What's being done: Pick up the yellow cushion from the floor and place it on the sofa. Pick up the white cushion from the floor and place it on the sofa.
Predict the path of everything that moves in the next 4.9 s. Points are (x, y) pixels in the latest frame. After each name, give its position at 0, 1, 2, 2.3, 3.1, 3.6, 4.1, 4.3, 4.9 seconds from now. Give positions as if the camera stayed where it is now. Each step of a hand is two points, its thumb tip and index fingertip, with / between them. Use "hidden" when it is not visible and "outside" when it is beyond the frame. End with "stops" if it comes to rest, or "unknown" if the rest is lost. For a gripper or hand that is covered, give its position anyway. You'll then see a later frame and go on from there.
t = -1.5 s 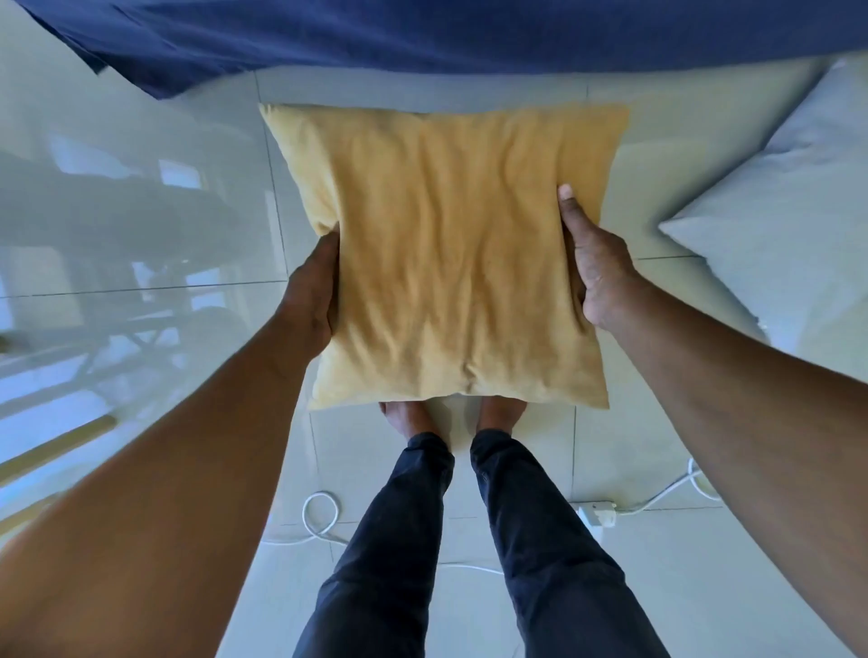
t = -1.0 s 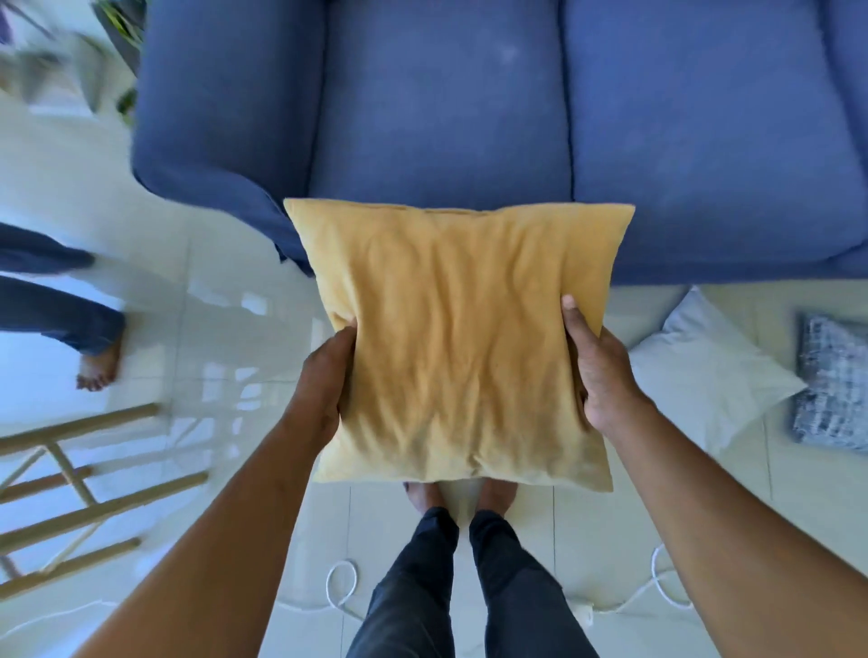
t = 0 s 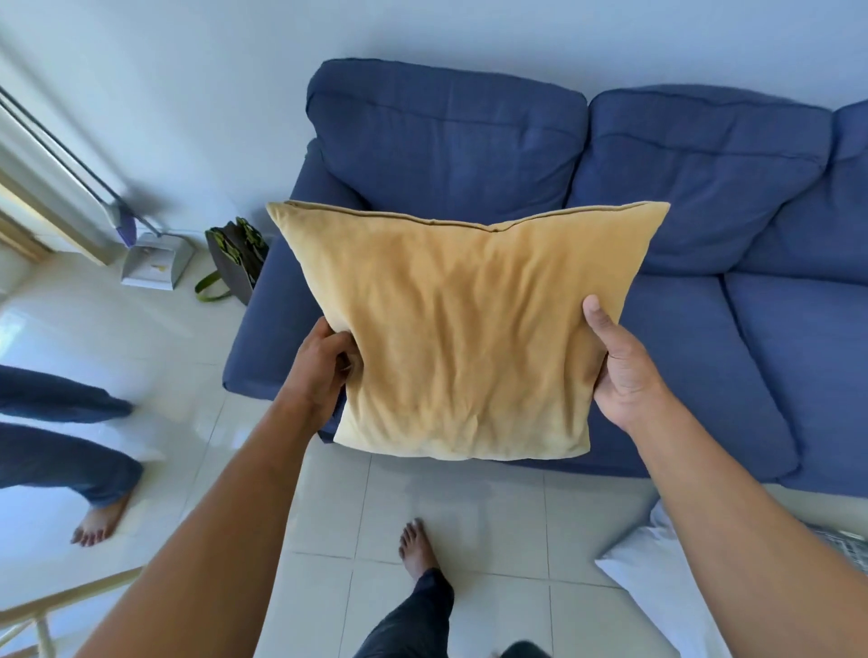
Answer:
yellow cushion: (468, 336) (457, 244) (457, 242) (456, 251) stops
left hand: (351, 359)/(359, 338) (386, 208)/(388, 194) (397, 175)/(391, 179) (428, 192)/(410, 183) (659, 337)/(655, 299) (850, 554)/(853, 497) outside (865, 576)/(863, 536) (731, 553)/(720, 528)
right hand: (582, 303)/(566, 302) (514, 183)/(517, 190) (518, 180)/(523, 205) (528, 192)/(533, 207) (727, 387)/(778, 396) outside outside outside (774, 601)/(799, 614)

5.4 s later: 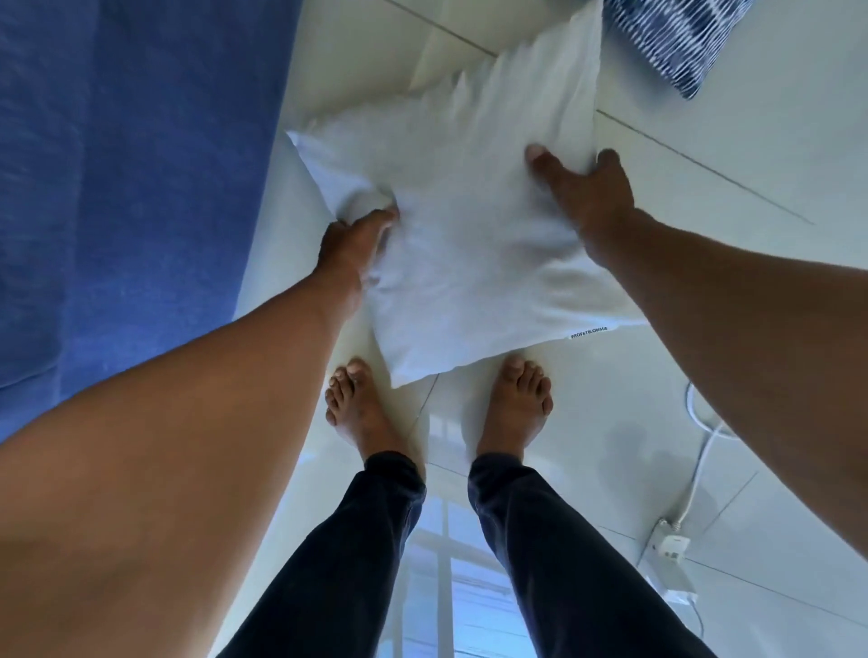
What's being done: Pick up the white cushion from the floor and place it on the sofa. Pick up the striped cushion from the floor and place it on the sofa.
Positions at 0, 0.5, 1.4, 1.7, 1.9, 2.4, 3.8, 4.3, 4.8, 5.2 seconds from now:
white cushion: (468, 210) (544, 202) hidden hidden hidden hidden outside stops
left hand: (401, 211)/(373, 222) (375, 179)/(365, 192) unknown
right hand: (528, 146)/(581, 160) outside/(789, 99) unknown

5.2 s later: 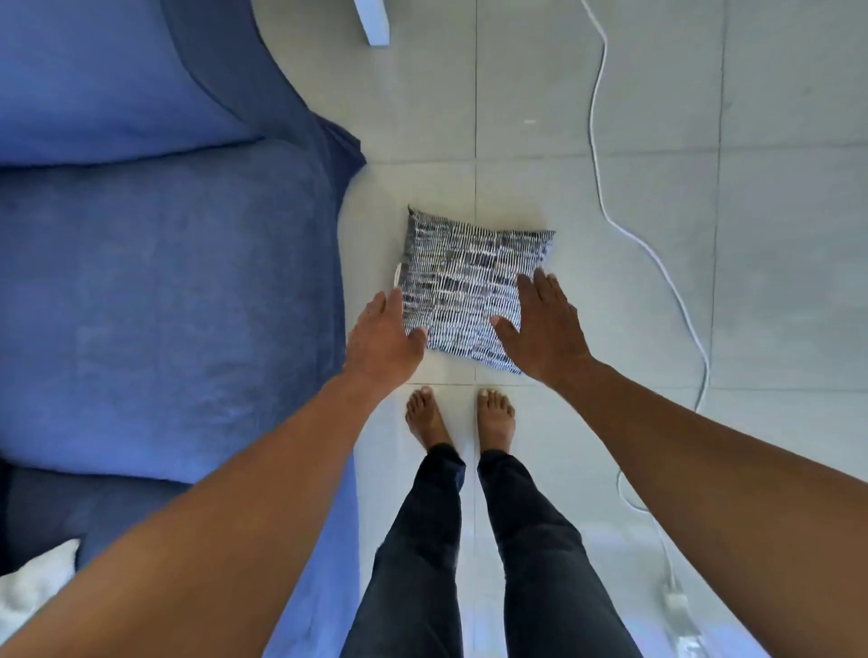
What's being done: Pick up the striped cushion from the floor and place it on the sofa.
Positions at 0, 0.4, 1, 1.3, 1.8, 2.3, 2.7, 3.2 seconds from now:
black and white striped cushion: (472, 289) (472, 289) (466, 277) (457, 264) (167, 210) outside outside outside
left hand: (420, 325)/(391, 288) (435, 290)/(417, 270) (429, 271)/(424, 268) (402, 269)/(400, 266) (95, 305)/(67, 275) outside outside outside
right hand: (499, 314)/(528, 274) (491, 294)/(515, 269) (498, 265)/(507, 268) (508, 240)/(518, 235) (267, 142)/(303, 104) outside outside outside

